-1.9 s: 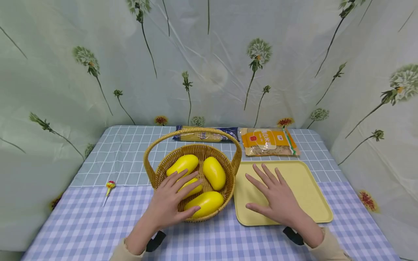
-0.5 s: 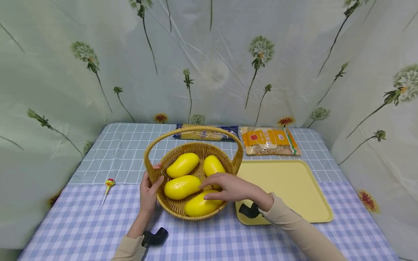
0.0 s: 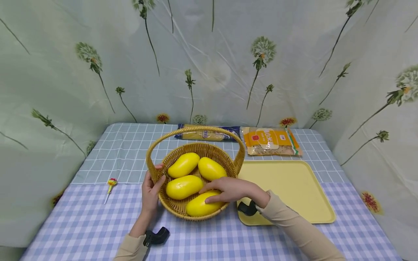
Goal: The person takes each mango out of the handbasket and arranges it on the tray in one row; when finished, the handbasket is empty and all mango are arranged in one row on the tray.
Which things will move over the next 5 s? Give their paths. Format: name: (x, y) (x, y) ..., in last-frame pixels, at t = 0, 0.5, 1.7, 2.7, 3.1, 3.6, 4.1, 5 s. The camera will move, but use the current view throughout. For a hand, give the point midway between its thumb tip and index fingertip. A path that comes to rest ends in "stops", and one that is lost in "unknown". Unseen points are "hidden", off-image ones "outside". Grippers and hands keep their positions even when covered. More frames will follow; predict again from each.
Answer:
yellow mango: (205, 204) (205, 203) (203, 200) (211, 184) (222, 181) (240, 182) (253, 182) (257, 185)
right hand: (200, 199) (198, 201) (198, 199) (208, 186) (220, 183) (240, 183) (254, 180) (255, 177)

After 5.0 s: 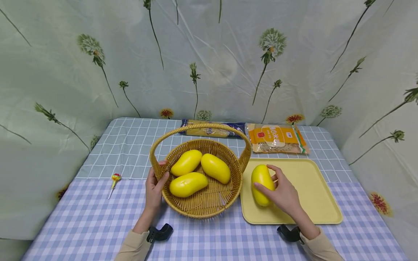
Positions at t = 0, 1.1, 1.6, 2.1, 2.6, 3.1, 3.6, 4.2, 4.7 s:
right hand: (261, 176) (256, 179) (256, 178) (256, 177) (257, 176) (257, 176) (259, 178) (254, 175) (224, 177)

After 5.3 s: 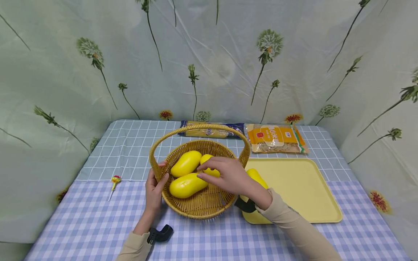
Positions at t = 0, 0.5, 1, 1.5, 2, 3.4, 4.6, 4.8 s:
yellow mango: (188, 186) (188, 186) (187, 186) (188, 187) (189, 188) (200, 185) (212, 171) (217, 171)
right hand: (196, 175) (186, 182) (182, 185) (182, 187) (182, 188) (193, 185) (209, 172) (216, 173)

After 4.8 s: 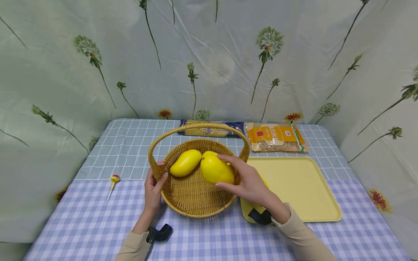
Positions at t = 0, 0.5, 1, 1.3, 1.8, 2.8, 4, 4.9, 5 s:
yellow mango: (217, 170) (239, 170) (261, 168) (271, 168) (277, 171) (275, 181) stops
right hand: (215, 172) (241, 174) (264, 170) (273, 167) (278, 166) (274, 174) (280, 173) (240, 175) (233, 174)

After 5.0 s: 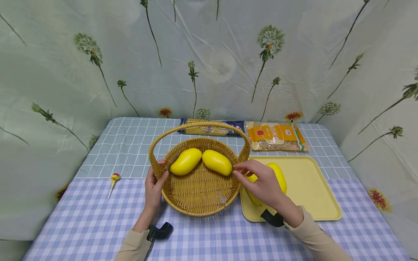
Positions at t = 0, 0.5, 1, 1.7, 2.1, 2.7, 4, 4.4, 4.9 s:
yellow mango: (217, 162) (217, 162) (217, 162) (215, 163) (215, 163) (214, 166) (217, 168) (233, 172) (262, 175)
right hand: (233, 173) (210, 163) (205, 157) (207, 160) (207, 160) (206, 163) (212, 162) (232, 168) (264, 171)

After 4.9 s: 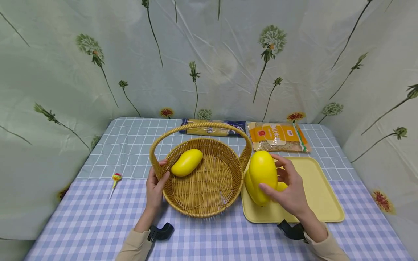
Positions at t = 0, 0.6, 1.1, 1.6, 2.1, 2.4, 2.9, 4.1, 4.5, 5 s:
yellow mango: (263, 175) (290, 170) (299, 171) (296, 176) (296, 180) stops
right hand: (266, 172) (293, 164) (300, 164) (297, 169) (296, 173) (295, 173) (296, 174) (263, 178) (233, 179) (201, 175)

